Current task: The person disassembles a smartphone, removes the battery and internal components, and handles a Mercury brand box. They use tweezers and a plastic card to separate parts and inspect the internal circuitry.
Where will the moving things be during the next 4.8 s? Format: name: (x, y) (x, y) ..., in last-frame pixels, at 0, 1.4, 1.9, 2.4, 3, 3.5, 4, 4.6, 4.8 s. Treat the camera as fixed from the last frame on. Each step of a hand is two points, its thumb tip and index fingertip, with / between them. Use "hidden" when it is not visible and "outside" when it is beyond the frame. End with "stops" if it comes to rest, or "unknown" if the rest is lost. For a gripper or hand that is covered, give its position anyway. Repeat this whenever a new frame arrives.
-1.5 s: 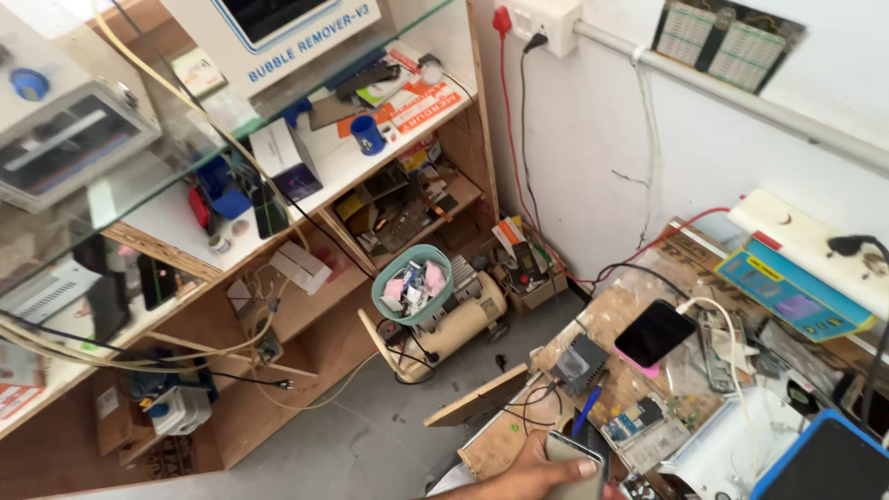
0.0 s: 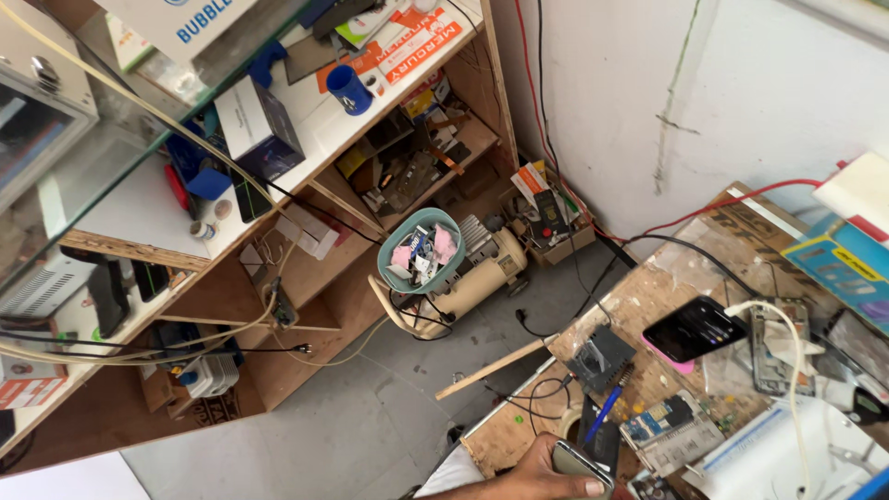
grey smartphone body: (583, 469) outside outside outside stops
left hand: (590, 485)/(595, 484) outside/(490, 495) outside outside outside stops

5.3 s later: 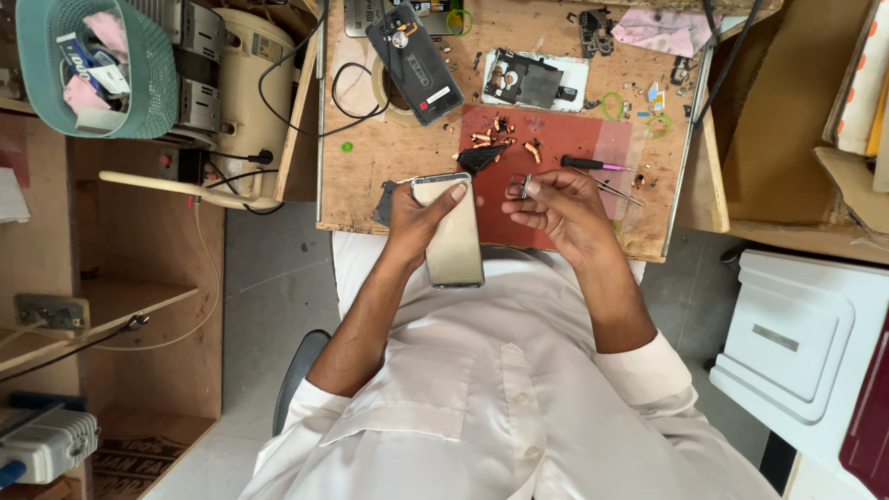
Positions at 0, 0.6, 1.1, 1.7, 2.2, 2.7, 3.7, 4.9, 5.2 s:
grey smartphone body: (449, 231) (448, 243) (438, 244) (408, 257) (410, 238) (465, 216) (486, 209) (461, 215) (464, 218)
small SIM card tray: (518, 187) (544, 203) (538, 201) hidden hidden hidden hidden hidden hidden
phone motherboard with long narrow arm: hidden hidden hidden hidden hidden hidden (473, 177) (454, 178) (454, 182)
left hand: (461, 188)/(460, 177) (461, 205)/(463, 196) (448, 205)/(449, 198) (409, 212)/(411, 208) (404, 193)/(409, 188) (462, 179)/(470, 177) (440, 183)/(490, 156) (414, 175)/(477, 166) (413, 177)/(482, 173)
right hand: (535, 185)/(529, 184) (565, 206)/(557, 199) (554, 204)/(550, 193) (449, 96)/(450, 88) (483, 135)/(480, 129) (494, 247)/(487, 234) (483, 259)/(503, 216) (498, 277)/(492, 258) (501, 276)/(494, 256)

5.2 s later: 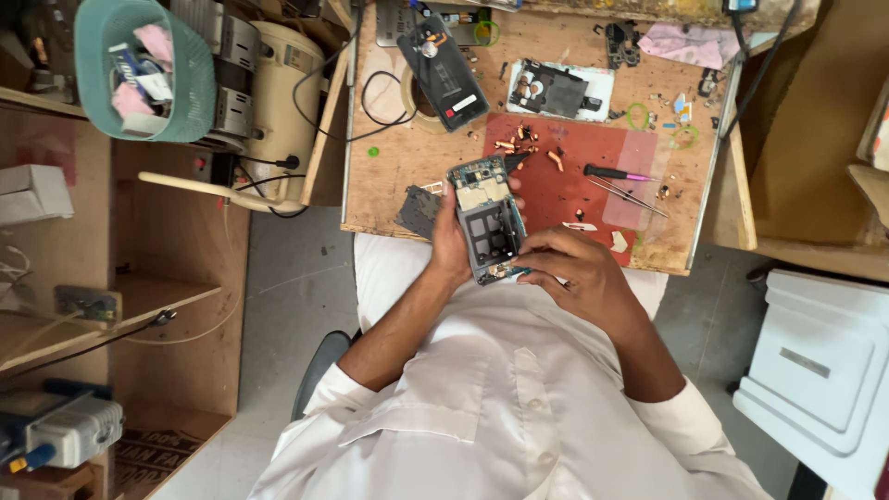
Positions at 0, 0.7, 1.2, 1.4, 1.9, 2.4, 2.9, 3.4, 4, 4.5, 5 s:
grey smartphone body: (489, 221) (480, 212) (480, 218) (482, 220) (488, 224) (488, 225) (438, 243) (434, 240) (437, 221) (446, 216) (450, 218)
phone motherboard with long narrow arm: (481, 185) (449, 192) (469, 186) (477, 188) (493, 182) (514, 157) (465, 84) (417, 52) (425, 115) stops
left hand: (441, 180)/(508, 178) (435, 169)/(495, 170) (431, 173)/(500, 173) (438, 174)/(506, 175) (447, 175)/(512, 172) (446, 174)/(511, 174) (393, 202)/(442, 174) (385, 201)/(438, 169) (378, 187)/(440, 143) (386, 182)/(449, 137) (393, 184)/(451, 139)
right hand: (524, 278)/(518, 258) (527, 260)/(517, 243) (547, 240)/(552, 236) (565, 223)/(574, 214) (581, 199)/(595, 190) (621, 159)/(632, 155) (520, 145)/(523, 136) (466, 120)/(462, 106) (518, 194)/(518, 179) (485, 273)/(483, 257) (473, 264)/(476, 248)

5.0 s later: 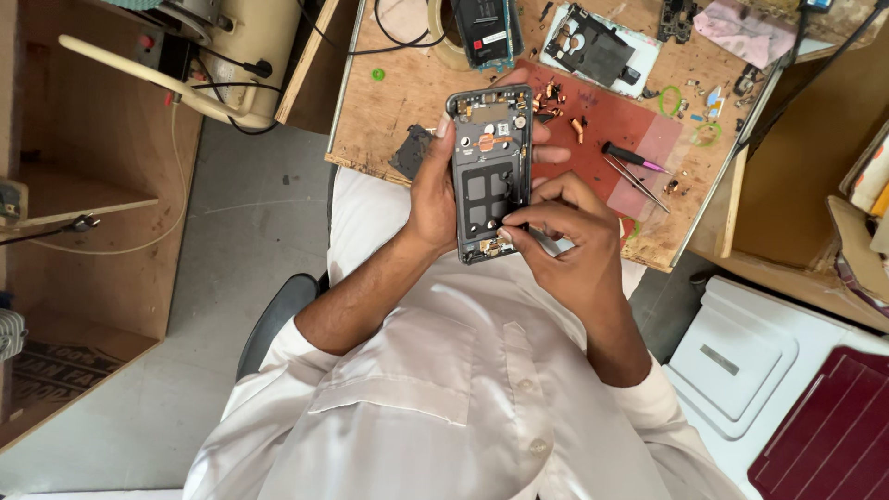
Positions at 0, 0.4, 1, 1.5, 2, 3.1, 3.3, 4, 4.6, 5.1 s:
grey smartphone body: (492, 174) (494, 176) (502, 181) (504, 186) (503, 184) (500, 190) (511, 209) (507, 199) stops
left hand: (439, 117)/(512, 78) (435, 112)/(514, 80) (445, 116)/(526, 82) (446, 119)/(527, 87) (446, 118)/(527, 86) (440, 126)/(528, 88) (447, 164)/(542, 106) (442, 136)/(537, 93) (442, 139)/(535, 94) (435, 138)/(537, 96)
right hand: (503, 231)/(512, 214) (540, 238)/(545, 219) (531, 243)/(540, 237) (535, 246)/(541, 242) (537, 247)/(541, 246) (536, 267)/(543, 261) (535, 286)/(547, 281) (541, 291)/(555, 275) (529, 287)/(545, 281) (527, 292)/(544, 284)

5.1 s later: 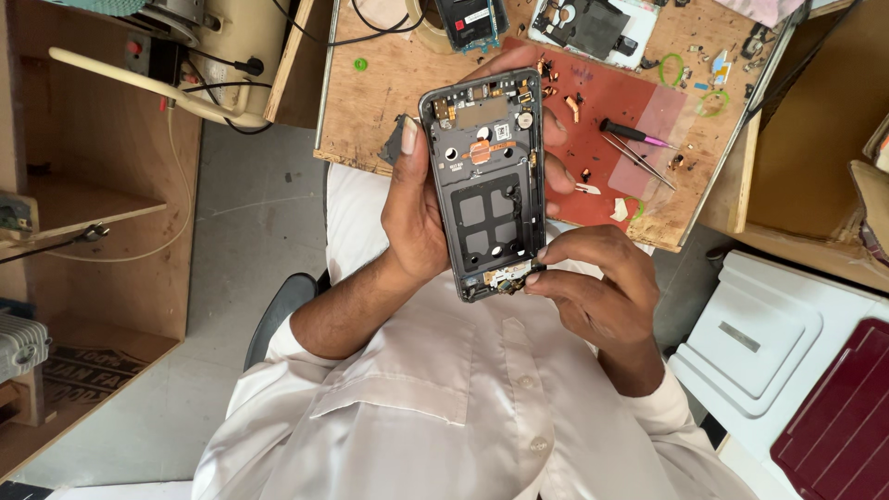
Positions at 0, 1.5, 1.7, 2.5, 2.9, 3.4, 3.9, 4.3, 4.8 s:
grey smartphone body: (485, 185) (504, 189) (504, 192) (499, 196) (505, 205) (511, 212) (516, 217) (516, 215) (513, 199)
left hand: (397, 125)/(512, 69) (435, 149)/(528, 86) (431, 138)/(529, 92) (406, 111)/(536, 70) (410, 108)/(549, 79) (418, 105)/(557, 85) (425, 104)/(568, 94) (429, 101)/(572, 96) (416, 156)/(544, 92)
right hand: (519, 280)/(535, 272) (474, 294)/(486, 287) (505, 285)/(515, 281) (674, 203)/(692, 205) (658, 213)/(672, 209) (640, 217)/(657, 215) (633, 216)/(652, 217) (628, 214)/(650, 217) (530, 258)/(544, 207)

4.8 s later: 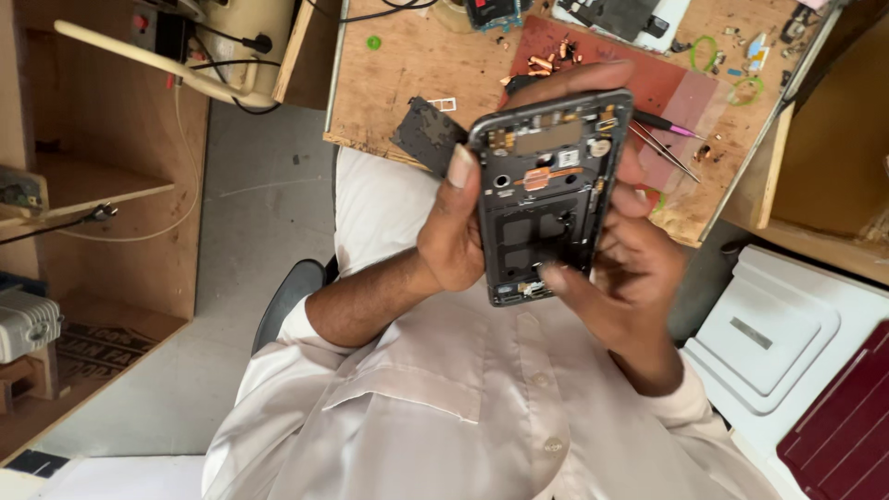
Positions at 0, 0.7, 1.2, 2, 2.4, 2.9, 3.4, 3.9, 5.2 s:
grey smartphone body: (546, 199) (534, 186) (530, 182) (514, 180) (511, 178) (516, 179) (521, 188) (534, 201) (542, 185)
left hand: (452, 151)/(589, 85) (468, 154)/(580, 73) (465, 162)/(562, 80) (448, 130)/(555, 60) (438, 111)/(550, 53) (449, 124)/(559, 55) (451, 148)/(568, 59) (463, 170)/(591, 76) (487, 143)/(562, 83)
right hand: (558, 261)/(576, 208) (542, 236)/(555, 181) (534, 220)/(544, 171) (574, 254)/(575, 205) (580, 262)/(569, 207) (576, 260)/(578, 196) (582, 262)/(581, 203) (565, 258)/(573, 200) (577, 246)/(603, 177)

